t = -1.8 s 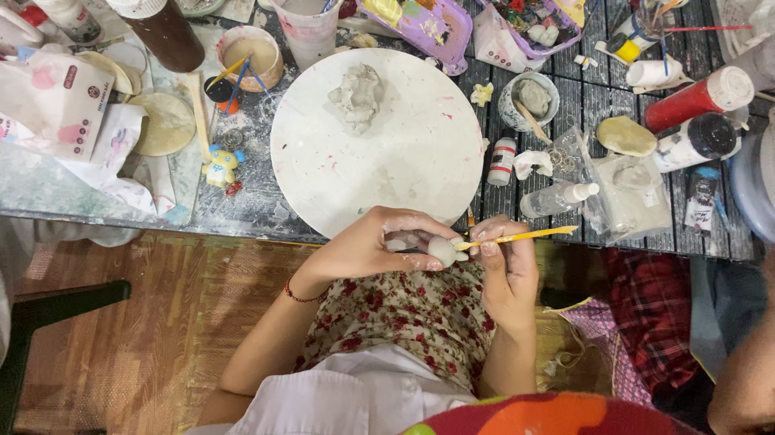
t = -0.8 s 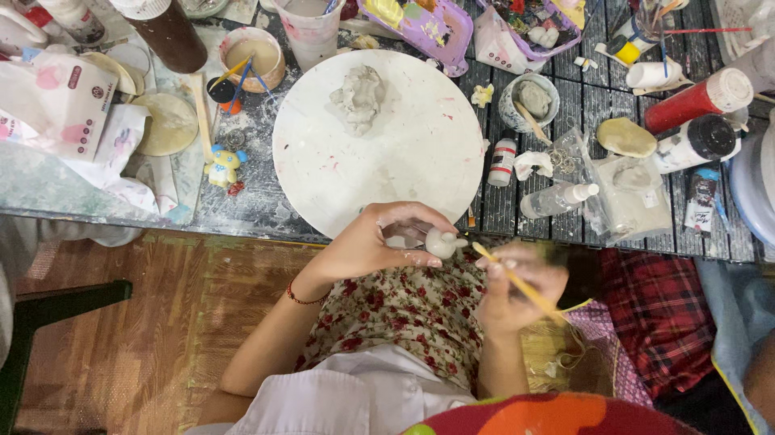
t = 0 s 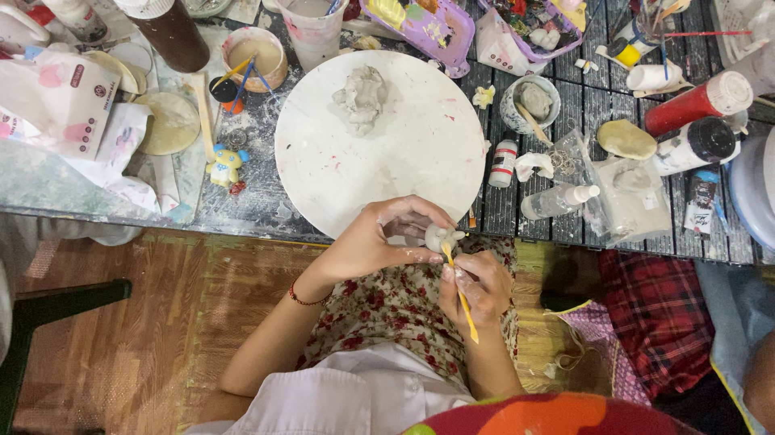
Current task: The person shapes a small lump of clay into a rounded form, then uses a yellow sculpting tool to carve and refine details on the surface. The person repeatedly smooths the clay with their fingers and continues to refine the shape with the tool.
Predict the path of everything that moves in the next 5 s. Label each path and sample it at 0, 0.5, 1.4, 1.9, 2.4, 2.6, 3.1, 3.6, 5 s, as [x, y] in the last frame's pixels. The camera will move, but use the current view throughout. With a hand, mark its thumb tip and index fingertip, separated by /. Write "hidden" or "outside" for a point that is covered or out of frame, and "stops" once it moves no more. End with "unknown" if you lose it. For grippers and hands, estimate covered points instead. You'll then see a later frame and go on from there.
yellow sculpting tool: [461, 294] [465, 293] [473, 294] [525, 243] [516, 239] [516, 242] [521, 242] [516, 242] [514, 277]
right hand: [444, 263]/[461, 274] [450, 263]/[465, 273] [458, 268]/[474, 271] [494, 240]/[498, 235] [484, 237]/[495, 233] [482, 240]/[493, 234] [486, 238]/[497, 234] [484, 240]/[494, 235] [488, 257]/[506, 256]

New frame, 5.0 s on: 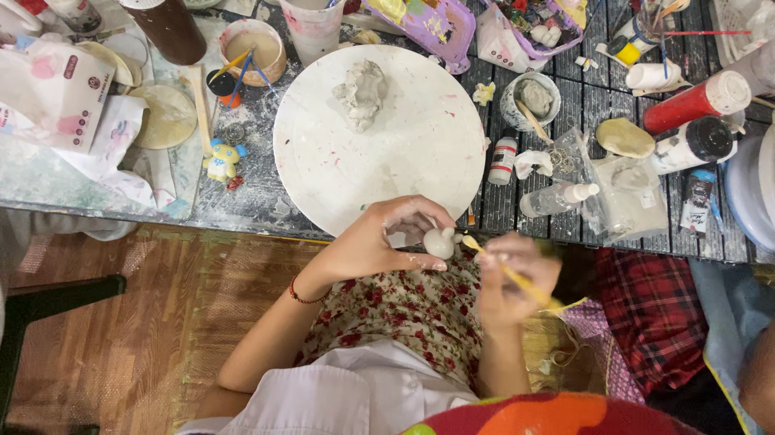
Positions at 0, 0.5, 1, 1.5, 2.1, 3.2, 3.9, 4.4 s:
small gray clay figure: [440, 243] [434, 236] [435, 237] [435, 236] [436, 237] [453, 225] [441, 213] [442, 217]
yellow sculpting tool: [512, 274] [462, 288] [462, 292] [464, 286] [471, 290] [506, 257] [489, 277] [469, 265]
left hand: [439, 270]/[449, 227] [437, 259]/[443, 201] [436, 261]/[444, 206] [437, 261]/[444, 208] [441, 263]/[445, 211] [438, 243]/[448, 186] [433, 230]/[446, 195] [429, 234]/[446, 204]
right hand: [486, 254]/[505, 253] [445, 259]/[459, 268] [445, 260]/[459, 273] [450, 261]/[465, 270] [457, 263]/[470, 270] [458, 239]/[495, 257] [488, 265]/[500, 263] [468, 257]/[484, 260]

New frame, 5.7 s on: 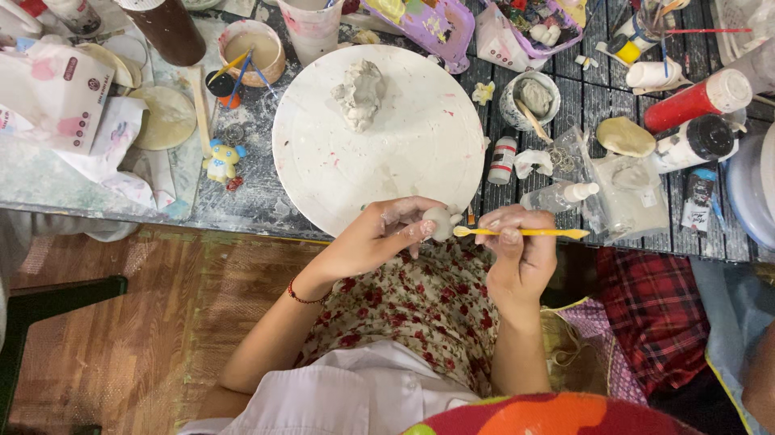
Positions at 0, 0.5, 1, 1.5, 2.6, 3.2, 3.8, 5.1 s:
small gray clay figure: [438, 224] [439, 225] [440, 226] [440, 225] [443, 222] [437, 207] [445, 207] [445, 216]
yellow sculpting tool: [521, 232] [514, 223] [521, 228] [522, 226] [540, 238] [489, 260] [527, 228] [517, 223]
left hand: [434, 226]/[447, 215] [434, 226]/[452, 211] [435, 224]/[455, 214] [431, 222]/[455, 215] [433, 236]/[448, 209] [431, 227]/[426, 199] [441, 220]/[453, 192] [440, 225]/[455, 207]
right hand: [510, 231]/[510, 224] [497, 218]/[502, 217] [505, 224]/[509, 219] [509, 225]/[512, 217] [533, 235]/[530, 229] [479, 246]/[492, 242] [521, 221]/[522, 219] [513, 212]/[510, 214]

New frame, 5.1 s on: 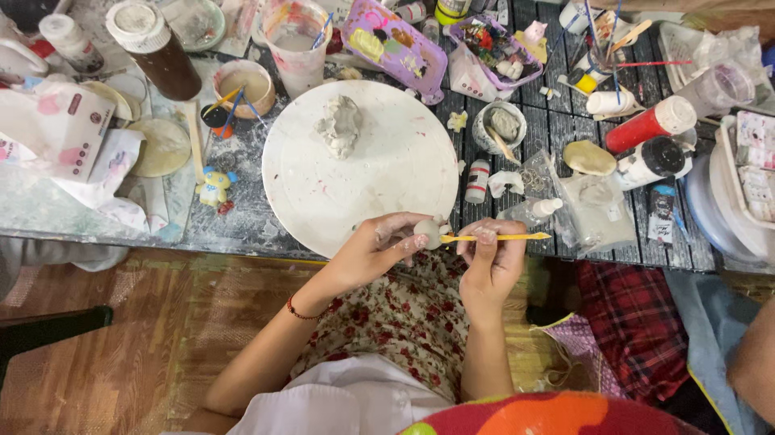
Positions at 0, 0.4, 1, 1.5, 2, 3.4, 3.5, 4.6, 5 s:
small gray clay figure: [427, 234] [435, 238] stops
yellow sculpting tool: [494, 238] [504, 234] [518, 246] [514, 249] [510, 251] [462, 291] stops
left hand: [423, 242]/[436, 225] [430, 247]/[440, 227] [436, 254]/[448, 234] [435, 256]/[447, 234] [436, 257]/[446, 234] [430, 268]/[431, 231] [430, 267]/[432, 232] [429, 261]/[432, 227] [426, 262]/[442, 228]
right hand: [489, 228]/[487, 231] [504, 226]/[496, 231] [515, 242]/[509, 240] [509, 242]/[503, 241] [506, 246]/[499, 244] [453, 276]/[473, 277] [457, 278]/[478, 278] [457, 272]/[477, 275] [458, 271]/[480, 275]

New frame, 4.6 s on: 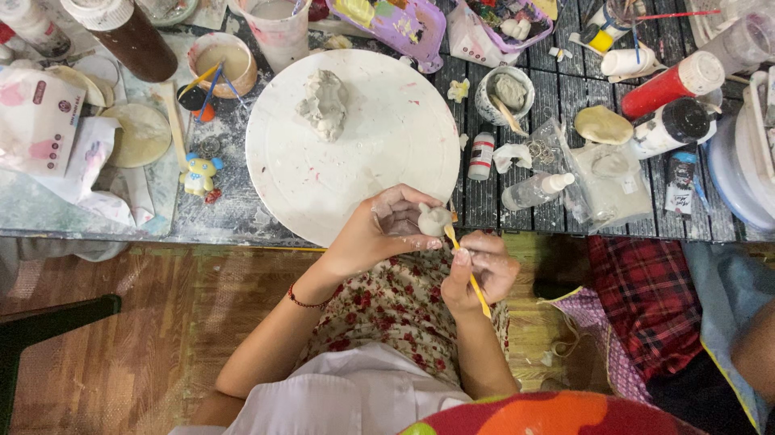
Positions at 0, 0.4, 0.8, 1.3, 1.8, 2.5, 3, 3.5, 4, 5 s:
small gray clay figure: [434, 220] [436, 224] [435, 224] [435, 225] [424, 206] [392, 156] [390, 153] [414, 178] [417, 184] [419, 185]
yellow sculpting tool: [467, 271] [469, 272] [468, 274] [487, 276] [499, 251] [423, 212] [421, 204] [497, 202] [494, 203] [470, 203]
left hand: [432, 243]/[434, 208] [428, 244]/[444, 208] [423, 241]/[442, 200] [430, 247]/[448, 204] [431, 233]/[436, 182] [396, 176]/[389, 129] [392, 171]/[385, 128] [415, 203]/[411, 150] [418, 210]/[419, 163] [419, 211]/[418, 168]
right hand: [461, 253]/[481, 256] [462, 252]/[485, 256] [460, 254]/[484, 257] [479, 252]/[499, 257] [494, 235]/[506, 236] [391, 228]/[419, 231] [391, 225]/[418, 234] [454, 211]/[480, 225] [452, 211]/[479, 223] [431, 212]/[457, 232]

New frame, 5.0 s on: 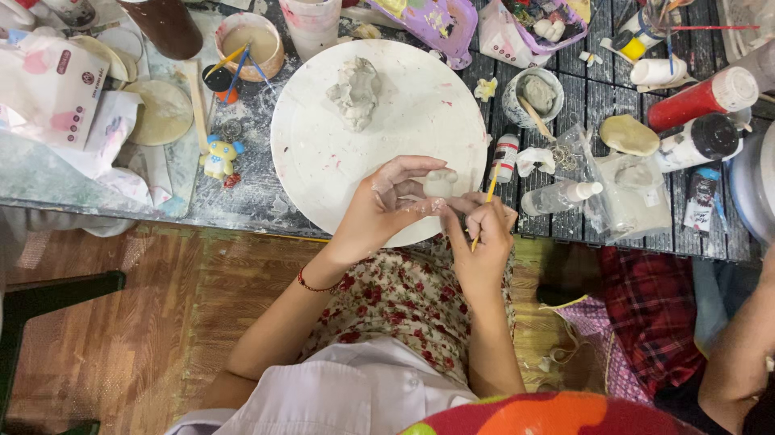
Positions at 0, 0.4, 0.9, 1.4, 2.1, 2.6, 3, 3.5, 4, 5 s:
small gray clay figure: [438, 184] [432, 170] [432, 164] [427, 160] [431, 168] [437, 179] [443, 183] [443, 181] [445, 186] [455, 204]
yellow sculpting tool: [487, 205] [505, 210] [511, 216] [506, 204] [500, 199] [499, 201] [528, 203] [507, 193] [531, 200] [559, 208]
left hand: [436, 210]/[439, 166] [428, 190]/[429, 155] [439, 184]/[431, 149] [434, 179]/[422, 145] [439, 188]/[429, 152] [446, 200]/[437, 161] [447, 206]/[441, 163] [446, 207]/[436, 158] [448, 212]/[440, 163] [451, 228]/[454, 174]
right hand: [446, 212]/[472, 233] [457, 211]/[489, 227] [445, 219]/[485, 233] [444, 211]/[477, 222] [449, 202]/[478, 224] [461, 202]/[480, 227] [478, 202]/[503, 225] [458, 200]/[487, 216] [462, 197]/[495, 225] [518, 219]/[524, 224]

